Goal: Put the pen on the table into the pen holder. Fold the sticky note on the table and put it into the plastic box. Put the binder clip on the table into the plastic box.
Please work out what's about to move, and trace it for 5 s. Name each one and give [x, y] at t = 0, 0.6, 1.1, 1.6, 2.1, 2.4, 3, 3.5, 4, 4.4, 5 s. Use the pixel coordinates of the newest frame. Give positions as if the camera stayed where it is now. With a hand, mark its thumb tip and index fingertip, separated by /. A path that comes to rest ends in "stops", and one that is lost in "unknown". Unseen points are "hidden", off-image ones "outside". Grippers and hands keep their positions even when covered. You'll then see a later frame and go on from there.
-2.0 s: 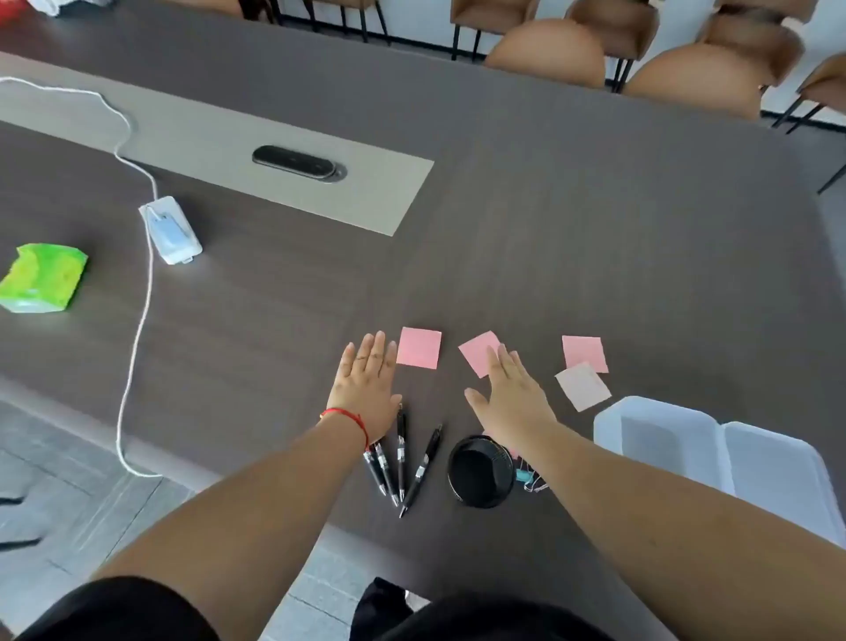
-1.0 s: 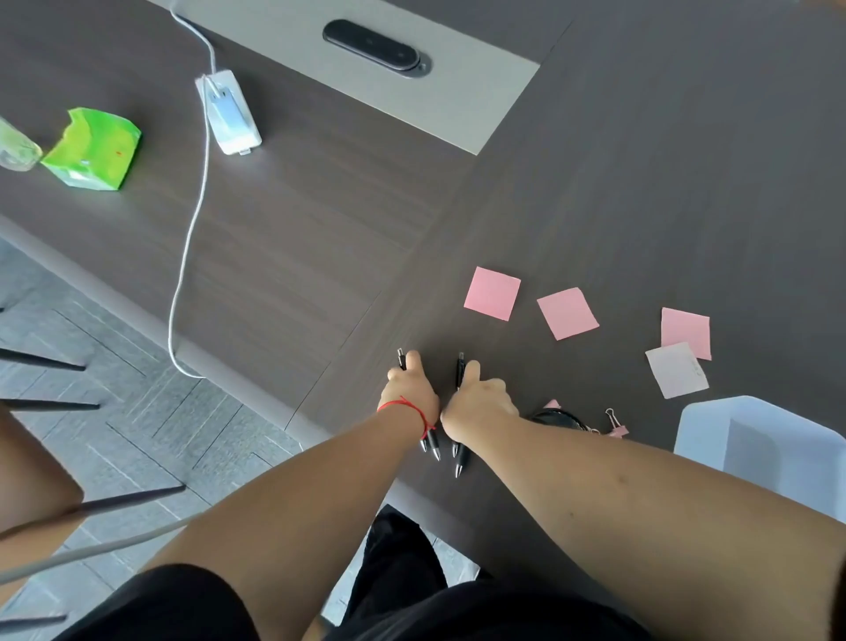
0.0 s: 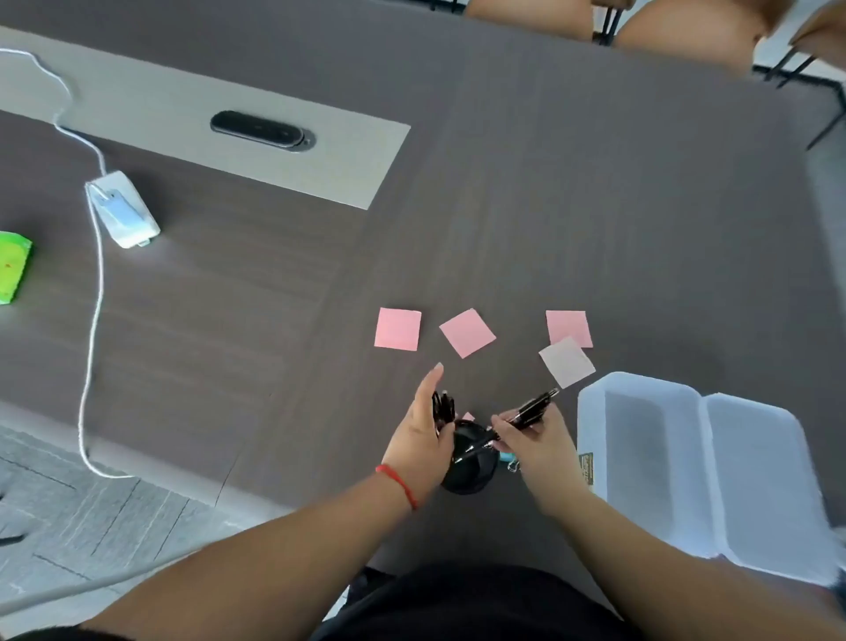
pair of black pens: [443, 411] [449, 460] stops
pair of black pens: [513, 422] [472, 486] stops
pink sticky note: [398, 329] [398, 329] [400, 327] [400, 316] [463, 336] [476, 329] hidden hidden hidden hidden hidden
pink sticky note: [467, 333] [467, 333] [467, 333] [467, 333] [467, 333] [483, 320] hidden hidden hidden hidden hidden
pink sticky note: [568, 328] [568, 328] [568, 328] [568, 328] [568, 328] [563, 321] [619, 341] [632, 414] [618, 409] stops
pale pink sticky note: [567, 362] [567, 362] [563, 360] [564, 362] [579, 337] [575, 335] [624, 364] [631, 433] [618, 427] stops
left hand: [449, 424]/[441, 362] [473, 446]/[452, 395] [408, 336]/[378, 331] [401, 316]/[392, 327] [458, 341]/[432, 328] [481, 326]/[473, 337] [596, 346]/[621, 340] [662, 377]/[663, 390] [540, 363]/[542, 374] [485, 444]/[502, 409] [491, 462]/[502, 420]
right hand: [496, 425]/[510, 419] [488, 434]/[502, 405] [582, 355]/[598, 338] [570, 362]/[583, 358] [577, 340]/[605, 342] [578, 337]/[582, 341] [616, 358]/[637, 349] [639, 424]/[636, 423] [636, 403]/[664, 377] [529, 472]/[525, 413] [515, 456]/[517, 425]

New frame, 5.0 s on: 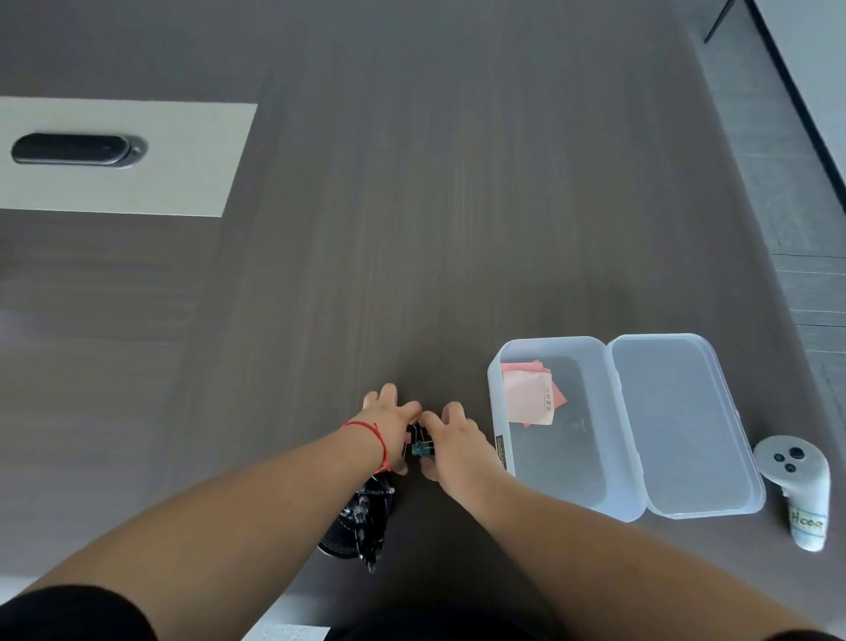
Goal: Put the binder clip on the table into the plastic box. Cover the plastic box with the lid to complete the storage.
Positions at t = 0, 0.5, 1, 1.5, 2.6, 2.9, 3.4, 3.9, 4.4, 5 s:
bunch of pink binder clips: [403, 440] [393, 422] [382, 403] [552, 381] [527, 435] stops
bunch of pink and teal binder clips: [423, 447] [424, 437] [433, 410] [573, 417] [568, 475] stops
teal binder clip: hidden hidden hidden hidden [441, 402] [462, 361] [557, 429] [550, 425] stops
translucent plastic box lid: [685, 424] [685, 424] [685, 424] [685, 424] [685, 424] [685, 424] [685, 424] [685, 424] [668, 421] [709, 422]
left hand: [402, 472]/[412, 420] [396, 434]/[407, 428] [380, 406]/[386, 397] [548, 391]/[557, 387] [442, 426]/[432, 387] [457, 371]/[450, 366] [551, 429]/[555, 402] [531, 423]/[537, 388] [518, 407]/[513, 357] [531, 388]/[516, 387]
right hand: [426, 459]/[424, 422] [437, 445]/[435, 423] [435, 426]/[437, 410] [568, 418]/[562, 415] [552, 410]/[552, 367] [586, 415]/[575, 393] [626, 427]/[604, 401] [619, 430]/[596, 408] [717, 447]/[756, 421] [804, 413]/[779, 404]

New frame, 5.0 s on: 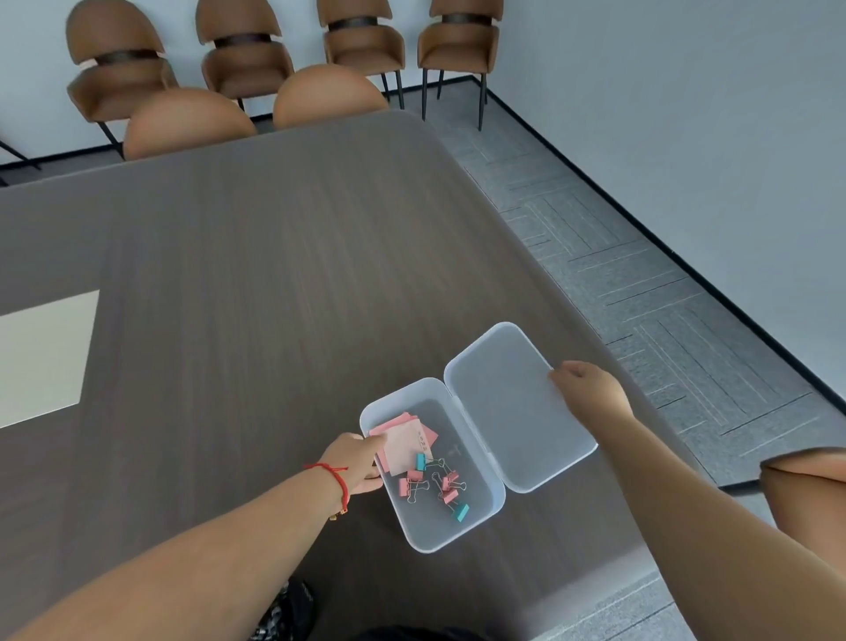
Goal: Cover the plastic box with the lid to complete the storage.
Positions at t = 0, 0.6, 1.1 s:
translucent plastic box lid: [520, 406] [436, 452] [429, 464]
left hand: [386, 438]/[379, 443] [361, 426]/[369, 455] [376, 443]/[376, 463]
right hand: [553, 375]/[547, 374] [389, 469]/[397, 459] [384, 435]/[390, 432]

